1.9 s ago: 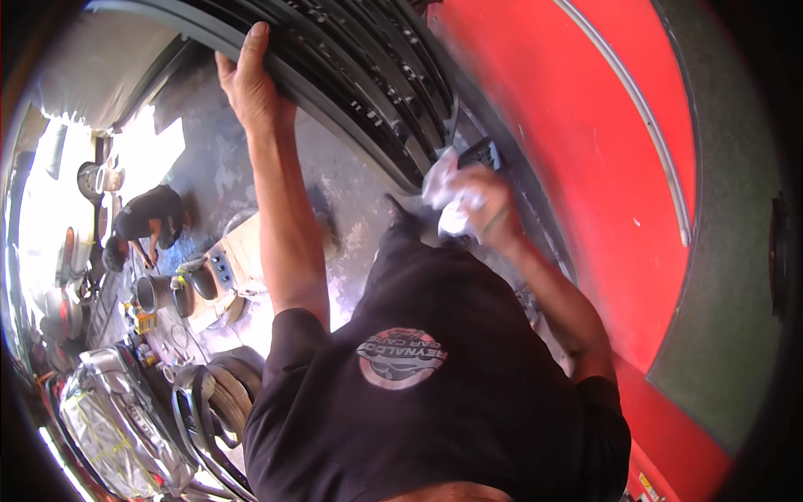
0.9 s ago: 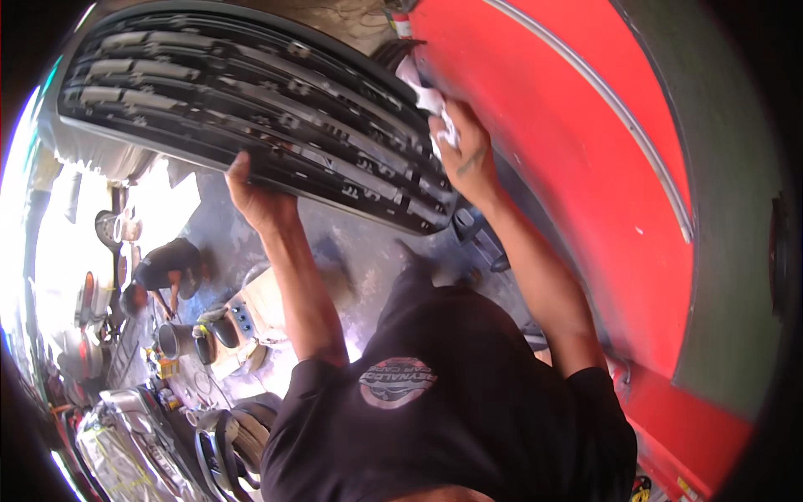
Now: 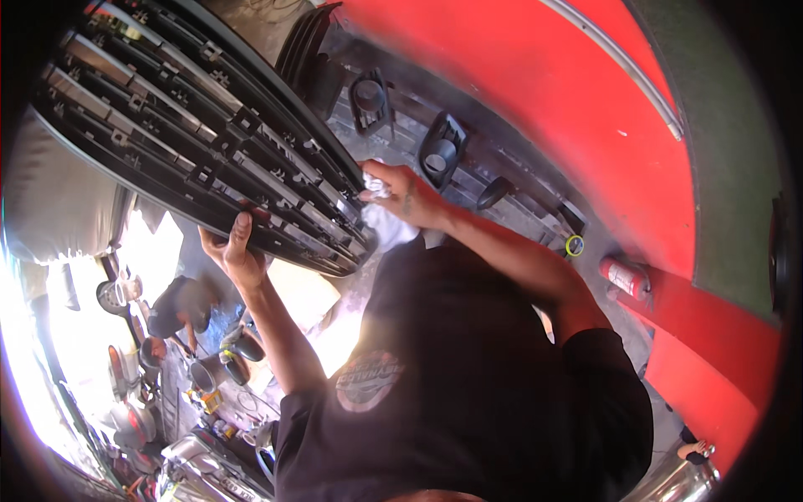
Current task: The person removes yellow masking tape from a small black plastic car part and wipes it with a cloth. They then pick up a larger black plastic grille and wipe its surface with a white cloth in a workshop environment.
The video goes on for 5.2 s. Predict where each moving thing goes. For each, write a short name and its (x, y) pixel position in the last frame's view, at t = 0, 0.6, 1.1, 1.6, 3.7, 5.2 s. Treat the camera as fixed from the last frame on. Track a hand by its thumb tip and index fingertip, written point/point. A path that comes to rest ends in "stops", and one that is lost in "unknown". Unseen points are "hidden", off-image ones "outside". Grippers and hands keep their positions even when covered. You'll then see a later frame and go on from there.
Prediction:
large black slatted grille: (207, 132) (231, 135) (347, 135) (396, 145) (301, 131) (301, 131)
white cloth: (386, 220) (465, 255) (388, 187) (405, 179) (255, 186) (189, 184)
black plastic fog light bezel: (370, 103) (370, 103) (370, 103) (370, 103) (293, 209) (211, 245)
left hand: (246, 213)/(219, 188) (234, 215)/(216, 202) (329, 166)/(333, 159) (366, 129)/(356, 125) (315, 241)/(303, 224) (244, 267)/(231, 247)
right hand: (361, 198)/(349, 164) (472, 254)/(466, 260) (390, 176)/(386, 182) (402, 178)/(400, 174) (267, 191)/(264, 184) (208, 180)/(189, 185)

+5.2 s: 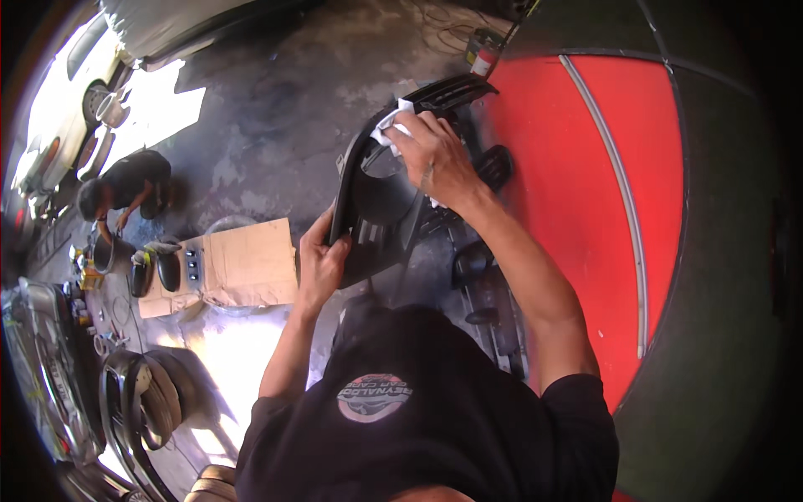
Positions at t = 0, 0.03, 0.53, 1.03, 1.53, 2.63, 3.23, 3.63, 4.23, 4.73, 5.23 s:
white cloth: (394, 125) (403, 122) (380, 215) (382, 159) (365, 169) (377, 140) (346, 191) (360, 224) (361, 229) (363, 217) (362, 176)
black plastic fog light bezel: (379, 201) (380, 199) (390, 142) (378, 190) (347, 161) (321, 119) (312, 108) (324, 121) (330, 115) (330, 109) (305, 123)
left hand: (343, 236)/(342, 206) (344, 237)/(343, 208) (361, 233)/(350, 193) (353, 243)/(340, 203) (297, 199)/(332, 189) (317, 161)/(303, 142) (300, 160)/(286, 138) (321, 172)/(294, 146) (316, 170)/(295, 146) (330, 169)/(293, 142) (291, 168)/(287, 151)
right hand: (413, 145)/(394, 127) (417, 143)/(397, 124) (380, 173)/(368, 160) (393, 180)/(386, 168) (384, 154)/(377, 126) (371, 179)/(362, 161) (345, 178)/(325, 160) (348, 159)/(345, 148) (353, 179)/(359, 170) (351, 153)/(364, 144) (361, 157)/(364, 141)

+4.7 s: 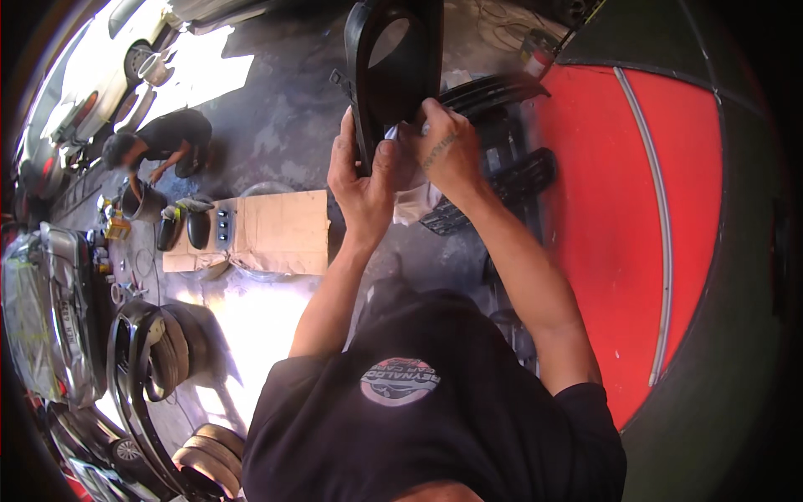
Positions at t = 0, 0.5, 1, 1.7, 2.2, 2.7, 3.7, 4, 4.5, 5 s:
white cloth: (412, 195) (419, 151) (427, 153) (424, 154) (433, 147) (459, 202) (482, 134) (458, 151) (433, 128) (440, 134)
black plastic fog light bezel: (395, 82) (368, 92) (399, 99) (369, 103) (377, 111) (384, 133) (408, 187) (403, 190) (403, 179) (403, 180)
left hand: (389, 139)/(352, 108) (348, 133)/(345, 117) (373, 128)/(364, 109) (343, 125)/(344, 118) (357, 142)/(354, 133) (350, 164)/(353, 153) (369, 169)/(390, 162) (362, 169)/(385, 163) (370, 148)/(385, 144) (389, 146)/(398, 145)
right hand: (408, 129)/(422, 123) (420, 133)/(425, 118) (420, 162)/(406, 150) (414, 176)/(401, 164) (421, 174)/(420, 169) (444, 173)/(451, 186) (485, 132)/(484, 117) (451, 188)/(439, 176) (434, 164)/(416, 149) (428, 170)/(421, 161)

